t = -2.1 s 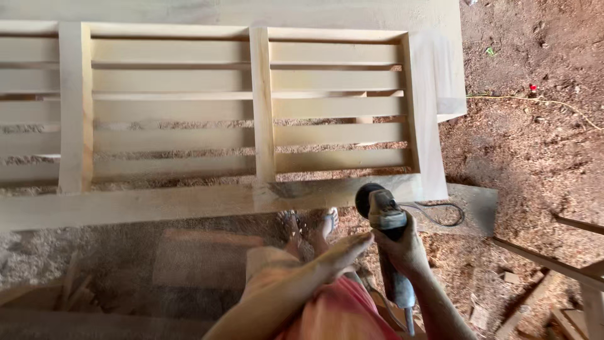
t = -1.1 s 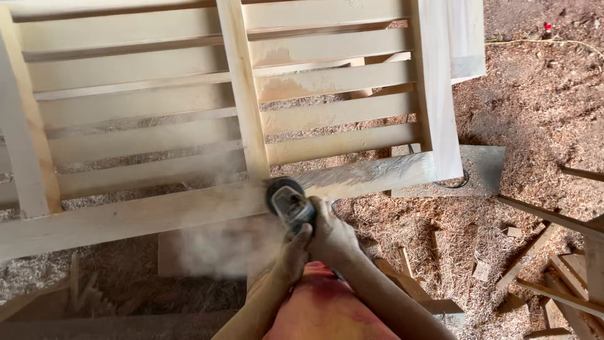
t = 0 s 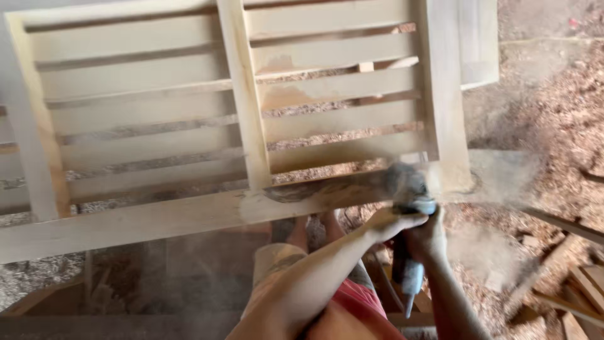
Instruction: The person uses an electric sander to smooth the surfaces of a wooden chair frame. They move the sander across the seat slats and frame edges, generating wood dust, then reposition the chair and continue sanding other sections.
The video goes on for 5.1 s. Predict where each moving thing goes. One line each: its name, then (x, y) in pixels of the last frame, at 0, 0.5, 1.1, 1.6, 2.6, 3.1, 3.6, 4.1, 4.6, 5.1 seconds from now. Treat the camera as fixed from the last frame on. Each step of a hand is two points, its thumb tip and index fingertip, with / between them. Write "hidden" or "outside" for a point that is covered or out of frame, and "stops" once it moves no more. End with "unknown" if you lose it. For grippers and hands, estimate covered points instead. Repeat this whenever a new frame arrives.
blue-grey electric disc sander: (413, 207) (267, 225) (315, 210) (359, 204) (461, 195) (421, 205) (452, 202) (465, 192) (424, 202) (332, 215)
left hand: (423, 219)/(416, 217) (277, 233)/(286, 228) (322, 220)/(326, 210) (366, 215)/(370, 212) (467, 210)/(461, 208) (430, 218)/(427, 212) (453, 217)/(449, 213) (466, 206)/(462, 203) (420, 215)/(414, 205) (334, 225)/(333, 219)
right hand: (388, 220)/(411, 204) (276, 237)/(286, 200) (310, 229)/(327, 194) (352, 220)/(372, 189) (451, 208)/(473, 187) (421, 225)/(446, 195) (443, 225)/(469, 197) (457, 213)/(485, 188) (426, 221)/(447, 194) (332, 233)/(345, 209)

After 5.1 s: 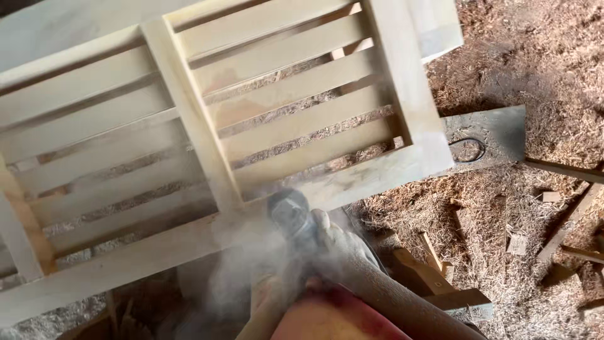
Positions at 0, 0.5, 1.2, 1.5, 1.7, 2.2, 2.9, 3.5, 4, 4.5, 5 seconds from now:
blue-grey electric disc sander: (303, 229) (266, 231) (354, 202) (388, 190) (416, 179) (388, 199) (247, 244) (265, 243) (238, 204) (264, 235) (335, 211)
left hand: (307, 240)/(308, 231) (278, 243)/(283, 235) (364, 215)/(368, 207) (398, 201)/(400, 195) (429, 194)/(429, 190) (398, 214)/(401, 207) (262, 259)/(264, 245) (280, 257)/(286, 248) (251, 217)/(262, 202) (282, 241)/(287, 227) (348, 223)/(354, 210)
right hand: (302, 251)/(313, 222) (269, 248)/(278, 215) (352, 223)/(365, 185) (384, 210)/(400, 175) (410, 201)/(429, 168) (378, 217)/(401, 192) (251, 262)/(259, 224) (254, 275)/(264, 222) (235, 228)/(241, 190) (265, 250)/(260, 213) (331, 238)/(341, 195)

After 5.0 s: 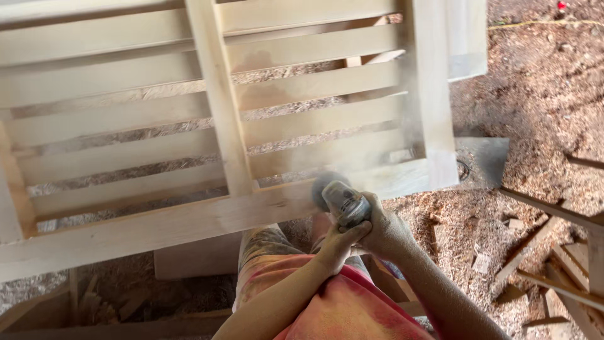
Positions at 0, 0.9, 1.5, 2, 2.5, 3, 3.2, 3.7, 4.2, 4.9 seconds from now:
blue-grey electric disc sander: (353, 212) (351, 202) (367, 206) (437, 193) (423, 216) (472, 189) (464, 159) (456, 187) (406, 211) (214, 250)
left hand: (366, 225)/(369, 213) (358, 218)/(359, 210) (376, 219)/(379, 210) (443, 208)/(441, 207) (431, 233)/(421, 215) (475, 202)/(470, 194) (470, 174)/(461, 172) (461, 203)/(455, 201) (405, 216)/(407, 208) (225, 267)/(237, 256)
right hand: (347, 237)/(361, 196) (348, 223)/(366, 192) (374, 222)/(385, 193) (436, 213)/(452, 185) (417, 242)/(445, 208) (460, 199)/(484, 187) (456, 175)/(475, 166) (455, 201)/(476, 184) (395, 233)/(420, 203) (216, 276)/(233, 237)

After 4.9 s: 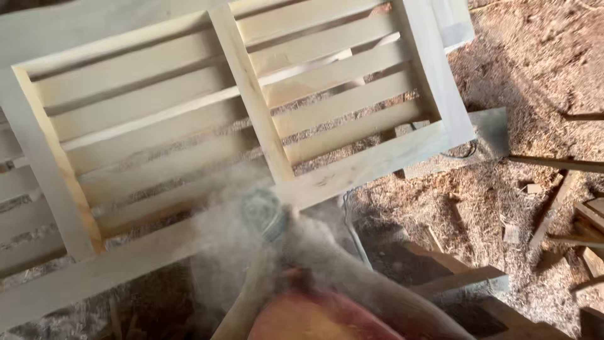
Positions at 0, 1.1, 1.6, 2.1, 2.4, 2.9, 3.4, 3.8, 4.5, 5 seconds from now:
blue-grey electric disc sander: (273, 227) (356, 194) (209, 246) (81, 267) outside (71, 254) (55, 232) (47, 235) (55, 237) (38, 176)
left hand: (285, 242)/(291, 234) (344, 203)/(344, 192) (219, 251)/(232, 237) (91, 271)/(121, 251) outside/(40, 201) (63, 250)/(82, 233) (62, 226)/(91, 210) (52, 233)/(78, 215) (56, 231)/(79, 215) (35, 172)/(70, 158)
right hand: (283, 245)/(290, 209) (347, 210)/(360, 190) (201, 266)/(210, 237) (83, 291)/(61, 247) (9, 257)/outside (82, 259)/(40, 242) (60, 254)/(22, 229) (53, 255)/(19, 231) (57, 255)/(26, 233) (46, 196)/(15, 168)

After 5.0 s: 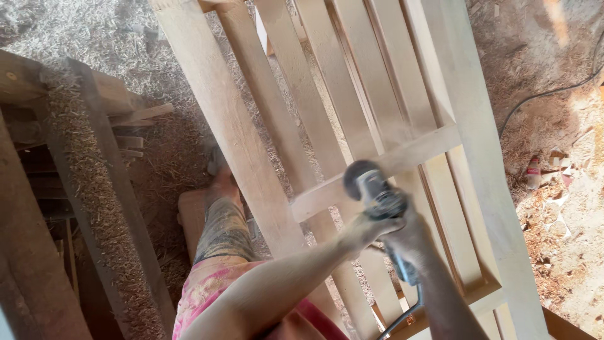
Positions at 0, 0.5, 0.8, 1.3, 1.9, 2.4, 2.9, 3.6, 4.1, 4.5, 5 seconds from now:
blue-grey electric disc sander: (385, 207) (340, 229) (314, 240) (350, 231) (457, 173) (439, 180) (455, 167) (404, 196) (389, 207) (454, 170) (464, 176)
left hand: (401, 226)/(394, 219) (358, 248)/(351, 232) (330, 257)/(331, 243) (365, 244)/(363, 233) (468, 190)/(449, 186) (455, 198)/(433, 190) (468, 189)/(446, 186) (411, 216)/(398, 206) (401, 222)/(389, 208) (467, 187)/(444, 183) (477, 196)/(452, 196)
right hand: (373, 226)/(393, 190) (336, 250)/(350, 209) (309, 267)/(325, 221) (350, 252)/(365, 210) (450, 189)/(475, 163) (438, 199)/(458, 174) (449, 190)/(470, 167) (402, 223)/(419, 190) (394, 227)/(407, 196) (451, 188)/(468, 163) (457, 197)/(477, 175)

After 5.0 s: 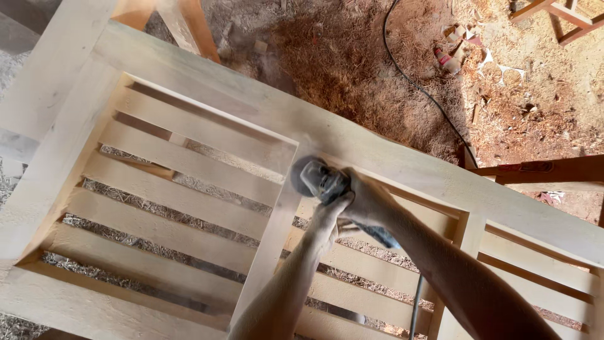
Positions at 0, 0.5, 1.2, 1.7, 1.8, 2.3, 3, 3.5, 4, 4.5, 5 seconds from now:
blue-grey electric disc sander: (332, 186) (329, 178) (280, 301) outside outside outside (284, 293) (326, 190) (303, 240) outside outside
left hand: (350, 198)/(348, 199) (342, 189)/(339, 187) (301, 310)/(302, 294) outside outside outside (303, 298)/(304, 274) (343, 201)/(343, 193) (321, 254)/(316, 237) outside outside
right hand: (335, 214)/(339, 177) (331, 203)/(335, 168) (280, 333)/(279, 282) outside outside outside (295, 322)/(283, 270) (329, 217)/(329, 181) (309, 266)/(306, 225) outside outside

